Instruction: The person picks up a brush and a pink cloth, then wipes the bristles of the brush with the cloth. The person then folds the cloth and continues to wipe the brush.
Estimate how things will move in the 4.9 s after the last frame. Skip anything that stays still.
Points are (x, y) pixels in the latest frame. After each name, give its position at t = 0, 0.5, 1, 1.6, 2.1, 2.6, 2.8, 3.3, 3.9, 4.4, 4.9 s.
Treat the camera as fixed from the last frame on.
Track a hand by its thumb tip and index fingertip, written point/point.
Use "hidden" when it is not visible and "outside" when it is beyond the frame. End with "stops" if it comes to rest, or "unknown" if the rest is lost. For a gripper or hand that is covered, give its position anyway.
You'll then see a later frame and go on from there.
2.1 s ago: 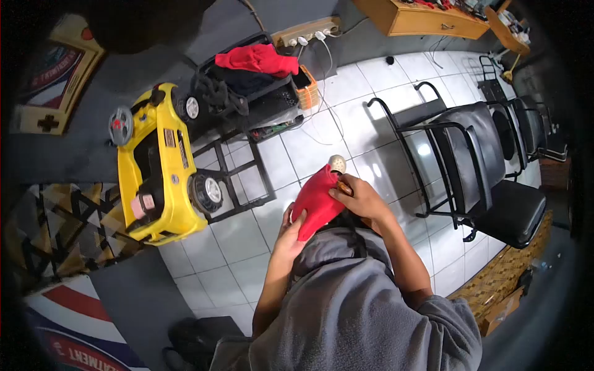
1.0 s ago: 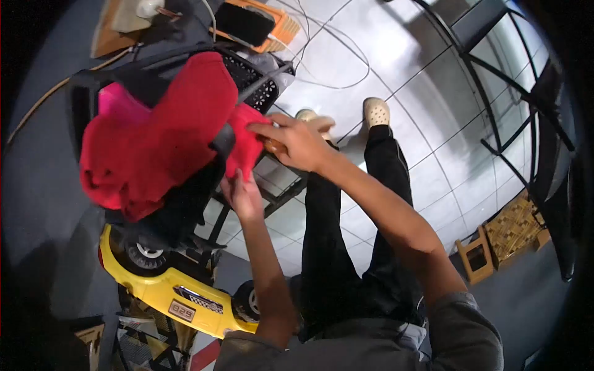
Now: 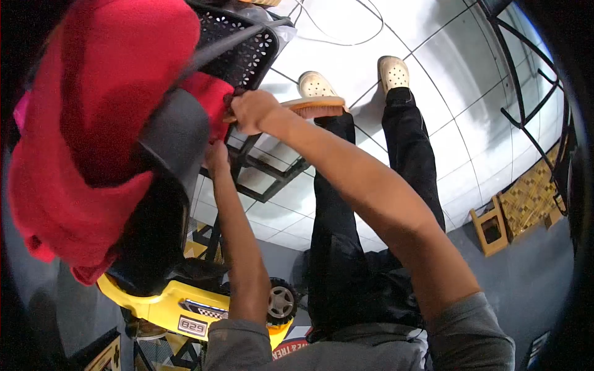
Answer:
small folded pink-red cloth: (212, 102) (214, 103) (210, 136) stops
loose pink-red cloth: (97, 130) (97, 130) (97, 130) (97, 130) (97, 130) (97, 130) (90, 126) hidden hidden outside (412, 366)
wooden hand brush: (297, 109) (299, 109) (308, 110) (474, 309) hidden outside hidden hidden hidden hidden outside
left hand: (215, 133)/(204, 133) (221, 113)/(197, 113) (265, 129)/(232, 121) (429, 280)/(420, 260) outside (130, 363)/(89, 307) (100, 242)/(81, 217) unknown
right hand: (241, 125)/(244, 114) (244, 128)/(231, 107) (298, 123)/(302, 103) (465, 337)/(451, 307) outside outside outside unknown

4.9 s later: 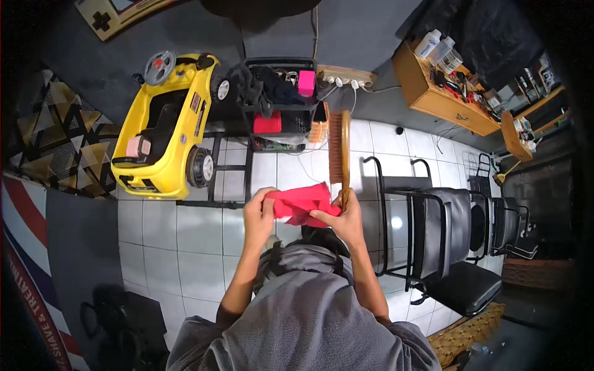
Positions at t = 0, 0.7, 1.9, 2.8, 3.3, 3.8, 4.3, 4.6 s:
loose pink-red cloth: (302, 204) (291, 222) (352, 195) (337, 216) (329, 204) (354, 211) (324, 217) (349, 202)
wooden hand brush: (343, 158) (368, 201) (371, 185) (382, 184) (337, 218) (342, 220) (347, 221) (391, 176)
left hand: (273, 197)/(275, 192) (295, 210)/(284, 222) (367, 176)/(367, 180) (369, 179)/(364, 175) (333, 168)/(341, 158) (390, 176)/(389, 173) (327, 194)/(331, 176) (370, 177)/(371, 172)
right hand: (318, 208)/(339, 200) (350, 220)/(345, 225) (378, 206)/(370, 226) (388, 222)/(372, 241) (345, 225)/(348, 233) (354, 212)/(344, 232) (352, 226)/(356, 234) (393, 204)/(374, 227)

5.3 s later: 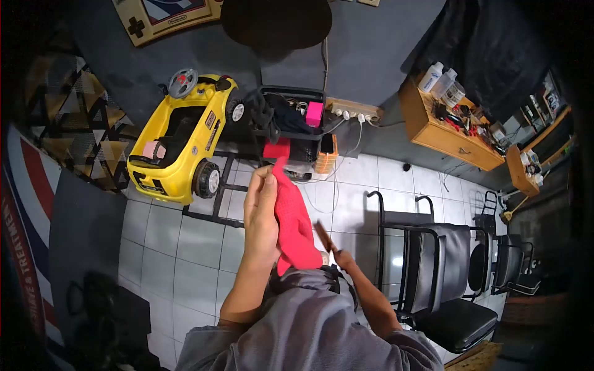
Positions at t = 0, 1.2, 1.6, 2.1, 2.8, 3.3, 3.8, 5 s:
loose pink-red cloth: (293, 218) (315, 214) (310, 207) (282, 212) (283, 221) (315, 224) (276, 221) (294, 233)
wooden hand brush: (326, 239) (327, 218) (324, 226) (320, 234) (323, 262) (338, 206) (304, 255) (326, 267)
left hand: (272, 174)/(282, 172) (305, 187)/(299, 179) (304, 185)/(307, 177) (269, 178)/(273, 175) (253, 177)/(261, 167) (304, 191)/(304, 186) (245, 171)/(256, 165) (277, 197)/(282, 187)
right hand: (331, 243)/(336, 256) (334, 237)/(331, 251) (313, 240)/(310, 250) (326, 244)/(331, 255) (323, 262)/(330, 266) (346, 228)/(334, 247) (315, 260)/(318, 260) (328, 266)/(339, 265)

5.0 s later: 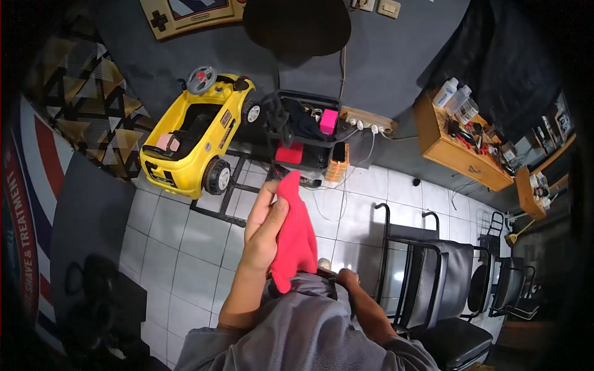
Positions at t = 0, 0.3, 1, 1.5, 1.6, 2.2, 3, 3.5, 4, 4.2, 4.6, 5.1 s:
loose pink-red cloth: (295, 232) (313, 229) (306, 220) (325, 223) (317, 218) (304, 225) (301, 217) (322, 198) (302, 210) (310, 213) (279, 189) (301, 212)
wooden hand brush: (327, 274) (338, 214) (330, 272) (332, 255) (332, 250) (334, 221) hidden hidden hidden (336, 223) stops
left hand: (282, 195)/(287, 187) (311, 197)/(315, 193) (293, 177)/(299, 169) (320, 189)/(320, 179) (305, 181)/(307, 171) (298, 195)/(294, 176) (291, 202)/(272, 157) (335, 200)/(316, 155) (298, 200)/(276, 152) (311, 204)/(288, 160) (322, 183)/(301, 142) (291, 189)/(276, 157)
right hand: (329, 272)/(340, 273) (346, 234)/(338, 253) (329, 269)/(336, 277) (324, 241)/(311, 245) (309, 254)/(305, 252) (343, 238)/(335, 256) (328, 273)/(338, 280) (319, 245)/(308, 250) (328, 268)/(337, 275) (344, 238)/(339, 256) (310, 254)/(308, 252) (341, 242)/(336, 259)

